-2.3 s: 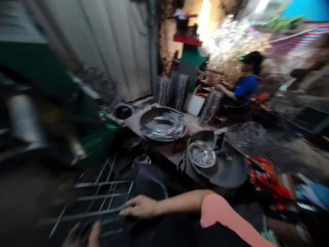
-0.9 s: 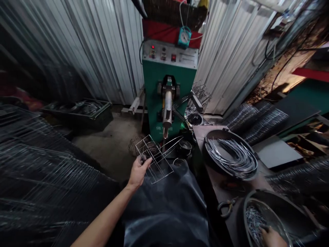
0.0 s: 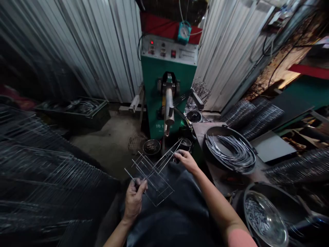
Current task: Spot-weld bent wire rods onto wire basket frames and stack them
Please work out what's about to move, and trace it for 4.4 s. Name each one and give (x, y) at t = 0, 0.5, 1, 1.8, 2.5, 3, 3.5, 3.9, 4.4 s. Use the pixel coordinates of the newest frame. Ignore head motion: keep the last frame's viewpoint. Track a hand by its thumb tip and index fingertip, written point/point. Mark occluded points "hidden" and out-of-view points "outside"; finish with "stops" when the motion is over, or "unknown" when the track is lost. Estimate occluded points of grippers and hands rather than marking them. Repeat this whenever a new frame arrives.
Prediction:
wire basket frame: (150, 178) (147, 180) (150, 180) (152, 176) (152, 159) (152, 156) (151, 156) (150, 154) (148, 156)
small metal pin: (174, 154) (170, 156) (171, 156) (173, 152) (172, 138) (170, 136) (171, 135) hidden hidden
left hand: (145, 181)/(139, 187) (132, 183)/(129, 181) (171, 163)/(167, 162) (143, 186)/(138, 180) (148, 161)/(144, 163) (149, 157)/(144, 159) (149, 155)/(143, 158) (147, 153)/(142, 157) (145, 161)/(139, 162)
right hand: (174, 153)/(175, 159) (170, 155)/(171, 160) (170, 155)/(171, 161) (173, 151)/(174, 157) (171, 138)/(172, 143) (171, 135)/(171, 140) (171, 134)/(171, 135) (172, 133)/(169, 131) (179, 150)/(179, 148)

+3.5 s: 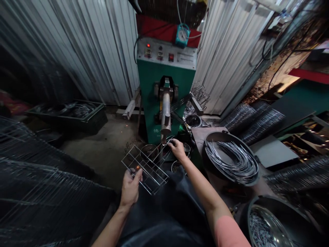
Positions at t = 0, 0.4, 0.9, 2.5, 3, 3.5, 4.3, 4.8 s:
wire basket frame: hidden hidden hidden hidden hidden outside outside (149, 197)
left hand: (142, 167)/(136, 170) (140, 166)/(135, 169) (138, 174)/(132, 175) unknown
right hand: (168, 142)/(169, 143) (169, 141)/(166, 139) (177, 160)/(177, 157) unknown

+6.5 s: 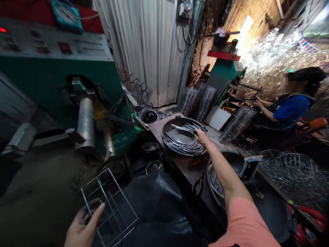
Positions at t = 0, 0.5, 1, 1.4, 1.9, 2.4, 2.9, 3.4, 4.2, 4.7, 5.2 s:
wire basket frame: (109, 208) (101, 213) (61, 197) (86, 185) (95, 178) (90, 179) (89, 180) (90, 181) (95, 179) (91, 173) (94, 173)
bent wire rod: (189, 130) (202, 114) (131, 148) (128, 157) (126, 154) (124, 153) (122, 152) (130, 147) (132, 145) (123, 143) (125, 143)
left hand: (105, 204)/(100, 203) (92, 207)/(88, 205) (50, 195)/(47, 189) (80, 180)/(79, 175) (89, 174)/(88, 169) (84, 172)/(84, 167) (83, 171)/(84, 166) (84, 170)/(85, 166) (87, 169)/(86, 165) (83, 168)/(80, 165) (86, 168)/(83, 164)
right hand: (195, 134)/(192, 132) (206, 116)/(203, 115) (137, 150)/(138, 148) (131, 155)/(132, 154) (128, 152)/(125, 153) (125, 150)/(123, 152) (125, 149)/(122, 151) (139, 145)/(134, 144) (142, 157)/(141, 157) (122, 155)/(121, 156) (125, 153)/(125, 154)

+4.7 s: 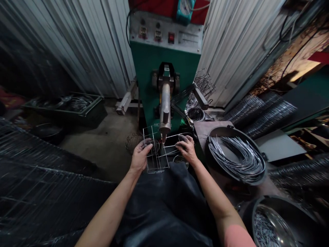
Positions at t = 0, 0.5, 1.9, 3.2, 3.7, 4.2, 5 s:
wire basket frame: (156, 151) (156, 151) (156, 151) hidden hidden (150, 221) (147, 181)
bent wire rod: (180, 136) (182, 136) (177, 135) hidden hidden (181, 136) (189, 156)

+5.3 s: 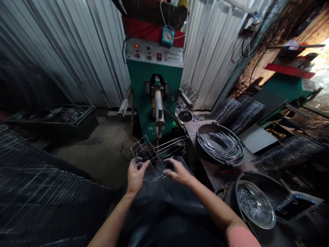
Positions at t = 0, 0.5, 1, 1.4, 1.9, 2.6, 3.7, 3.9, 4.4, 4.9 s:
wire basket frame: (148, 161) (150, 161) (153, 161) (151, 156) (155, 149) (155, 147) (155, 146) (156, 148) (154, 145) (152, 143)
bent wire rod: (179, 139) (185, 143) (179, 146) (172, 143) (170, 137) (170, 136) (169, 134) (171, 134) (169, 132) (168, 129)
left hand: (148, 160)/(142, 159) (148, 160)/(142, 157) (150, 159)/(145, 156) (150, 153)/(145, 151) (152, 145)/(148, 144) (153, 144)/(148, 143) (153, 141)/(148, 141) (152, 141)/(148, 141) (152, 141)/(147, 141) (151, 138)/(145, 138)
right hand: (165, 169)/(166, 162) (192, 142)/(189, 139) (179, 150)/(176, 147) (172, 149)/(166, 143) (167, 140)/(164, 140) (167, 138)/(164, 139) (166, 136)/(163, 137) (170, 136)/(169, 134) (167, 138)/(170, 139) (165, 135)/(169, 136)

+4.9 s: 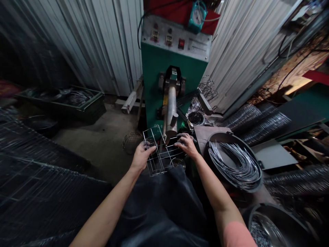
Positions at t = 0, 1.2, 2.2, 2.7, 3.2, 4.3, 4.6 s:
wire basket frame: (157, 151) (158, 152) (143, 193) (138, 217) (142, 222) (145, 213) (146, 213)
bent wire rod: (178, 137) (180, 137) (162, 135) (161, 162) (165, 171) (171, 168) (174, 169)
left hand: (156, 147)/(150, 145) (157, 144)/(151, 141) (120, 176)/(128, 170) (115, 192)/(121, 190) (130, 202)/(135, 188) (133, 200)/(134, 180) (135, 199)/(134, 179)
right hand: (174, 143)/(178, 145) (174, 141)/(179, 143) (200, 174)/(201, 162) (147, 171)/(152, 172) (156, 198)/(146, 220) (158, 218)/(148, 210) (162, 219)/(154, 206)

